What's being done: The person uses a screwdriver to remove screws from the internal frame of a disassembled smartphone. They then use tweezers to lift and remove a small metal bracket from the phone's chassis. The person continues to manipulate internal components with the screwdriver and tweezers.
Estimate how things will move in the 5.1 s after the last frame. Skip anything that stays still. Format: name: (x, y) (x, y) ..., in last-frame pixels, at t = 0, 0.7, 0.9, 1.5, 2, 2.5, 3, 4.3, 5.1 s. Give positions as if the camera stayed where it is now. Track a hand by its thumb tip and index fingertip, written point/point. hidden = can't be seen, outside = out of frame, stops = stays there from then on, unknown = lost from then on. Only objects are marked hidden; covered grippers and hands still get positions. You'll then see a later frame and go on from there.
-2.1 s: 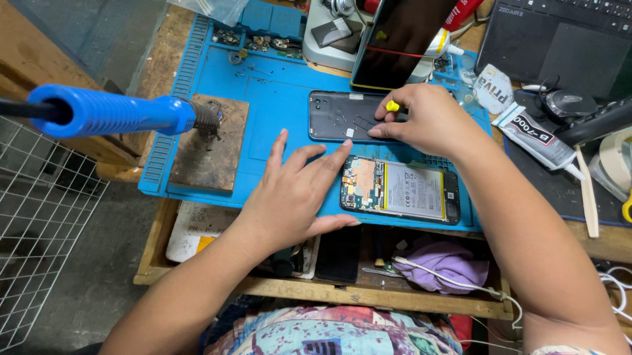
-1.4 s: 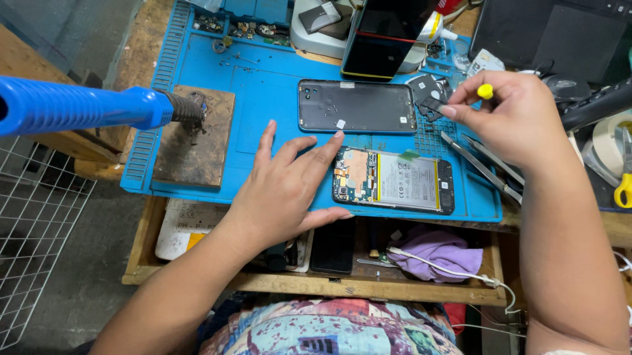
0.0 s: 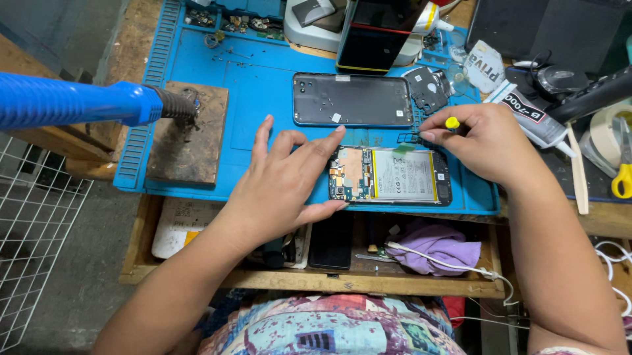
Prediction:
black screwdriver with yellow cap: (453, 125) (610, 122) (577, 123) (462, 61) (460, 63) (506, 46) (458, 147) (378, 187) (384, 173)
black plastic motherboard cover: (426, 89) (426, 89) (426, 89) (426, 92) (424, 94) (459, 64) (383, 147) (344, 177) (345, 176)
left hand: (340, 205)/(338, 126) (336, 206)/(330, 126) (336, 206)/(331, 128) (338, 207)/(334, 130) (338, 206)/(335, 128) (338, 208)/(334, 127) (338, 210)/(332, 127) (342, 219)/(334, 149) (337, 214)/(332, 149)
right hand: (431, 137)/(425, 126) (566, 116)/(568, 107) (538, 115)/(543, 104) (438, 81)/(448, 72) (435, 85)/(449, 69) (482, 57)/(490, 54) (420, 146)/(408, 128) (362, 211)/(353, 170) (367, 205)/(358, 150)

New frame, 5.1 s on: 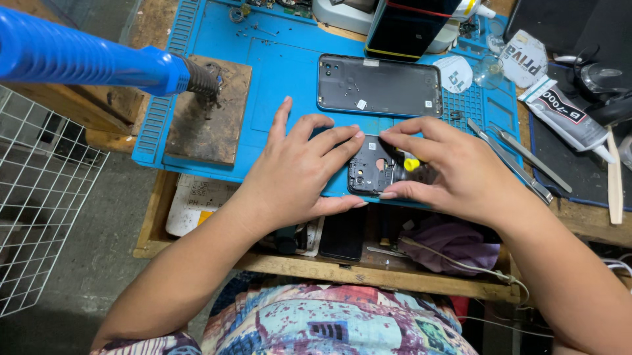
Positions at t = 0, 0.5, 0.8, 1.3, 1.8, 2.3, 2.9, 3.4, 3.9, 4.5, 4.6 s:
black screwdriver with yellow cap: (411, 166) (399, 151) (403, 155) (401, 148) (397, 180) (396, 173) (415, 218) (409, 223) (421, 228) (501, 108) (495, 103)
left hand: (357, 205)/(358, 136) (358, 205)/(362, 128) (359, 206)/(365, 131) (362, 205)/(362, 137) (363, 200)/(358, 139) (363, 202)/(358, 133) (367, 197)/(357, 135) (364, 198)/(355, 136) (365, 202)/(370, 169) stops
right hand: (389, 197)/(385, 140) (382, 193)/(385, 131) (380, 194)/(393, 132) (387, 197)/(384, 137) (382, 199)/(376, 143) (382, 203)/(369, 140) (390, 206)/(393, 176) (392, 203)/(390, 185) (410, 204)/(396, 188) (520, 103)/(487, 104) (506, 98)/(488, 103)

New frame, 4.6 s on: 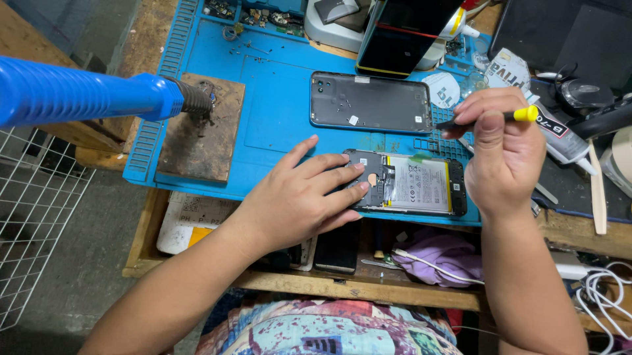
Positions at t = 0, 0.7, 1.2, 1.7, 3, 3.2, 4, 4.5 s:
black screwdriver with yellow cap: (476, 120) (430, 110) (418, 109) (460, 142) (434, 200) (433, 203) (459, 186) (432, 194)
left hand: (357, 217)/(363, 187) (357, 218)/(365, 186) (357, 217)/(363, 187) (355, 218)/(363, 185) (358, 197)/(351, 192) (358, 195)/(350, 191) (366, 232)/(374, 193) (360, 228)/(374, 199)
right hand: (485, 117)/(470, 120) (414, 119)/(420, 104) (403, 113)/(410, 101) (456, 140)/(465, 138) (431, 203)/(450, 195) (428, 205)/(448, 197) (451, 191)/(528, 157) (428, 204)/(494, 165)

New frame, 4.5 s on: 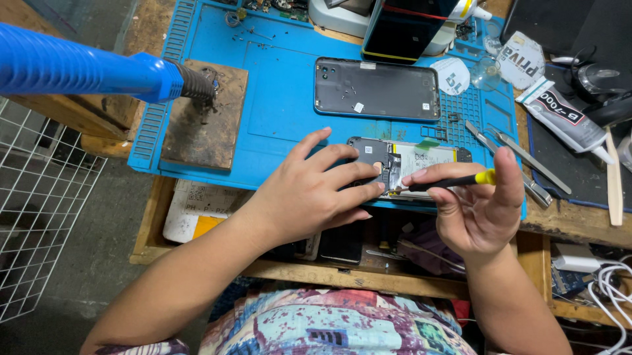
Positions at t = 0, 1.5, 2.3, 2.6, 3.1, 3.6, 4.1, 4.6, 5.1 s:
black screwdriver with yellow cap: (439, 183) (415, 180) (417, 190) (428, 184) (416, 190) (418, 186) (417, 186) (472, 90) (414, 80)
right hand: (435, 194)/(506, 152) (394, 191)/(419, 157) (427, 196)/(430, 179) (401, 202)/(440, 165) (422, 193)/(430, 175) (418, 211)/(431, 173) (398, 204)/(431, 168) (433, 115)/(504, 71) (394, 95)/(434, 61)

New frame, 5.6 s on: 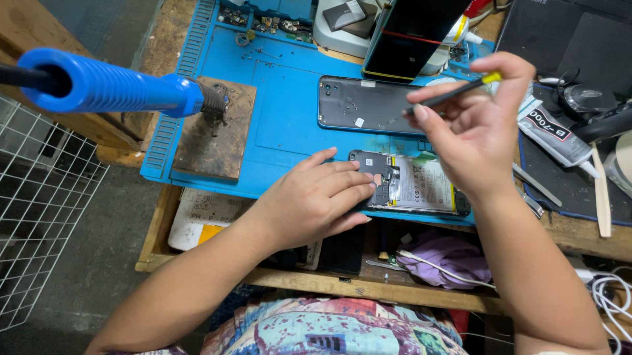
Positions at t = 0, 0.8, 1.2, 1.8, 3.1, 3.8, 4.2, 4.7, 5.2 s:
black screwdriver with yellow cap: (446, 96) (442, 176) (436, 180) (433, 180) (433, 180) (410, 197) (408, 202) (408, 197) (406, 203)
left hand: (363, 222)/(371, 191) (362, 220)/(358, 196) (362, 220)/(358, 196) (362, 220)/(356, 198) (362, 217)/(370, 204) (362, 217)/(366, 203) (361, 218)/(359, 206) (361, 216)/(365, 204) (363, 217)/(366, 205)
right hand: (421, 114)/(472, 78) (429, 187)/(475, 158) (422, 189)/(464, 153) (419, 188)/(458, 154) (409, 191)/(455, 152) (383, 207)/(420, 189) (376, 215)/(420, 189) (403, 201)/(406, 181) (416, 208)/(405, 192)

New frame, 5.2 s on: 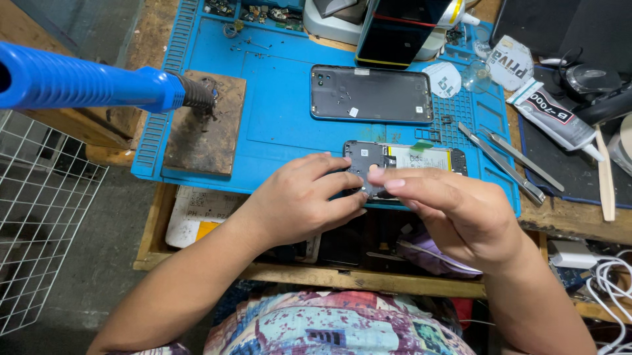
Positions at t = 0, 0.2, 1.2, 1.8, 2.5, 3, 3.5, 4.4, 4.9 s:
black screwdriver with yellow cap: (395, 195) (383, 198) (388, 192) (398, 187) (414, 56) (534, 11) (477, 45) (390, 56) (399, 55)
left hand: (354, 211)/(357, 199) (354, 212)/(357, 198) (354, 211)/(356, 199) (348, 207)/(357, 183) (339, 207)/(338, 187) stops
right hand: (406, 200)/(393, 185) (392, 199)/(394, 185) (398, 207)/(395, 181) (389, 205)/(404, 163) (394, 79)/(435, 32) (518, 23)/(531, 13) (457, 66)/(519, 10) (374, 75)/(401, 33) (381, 73)/(410, 33)

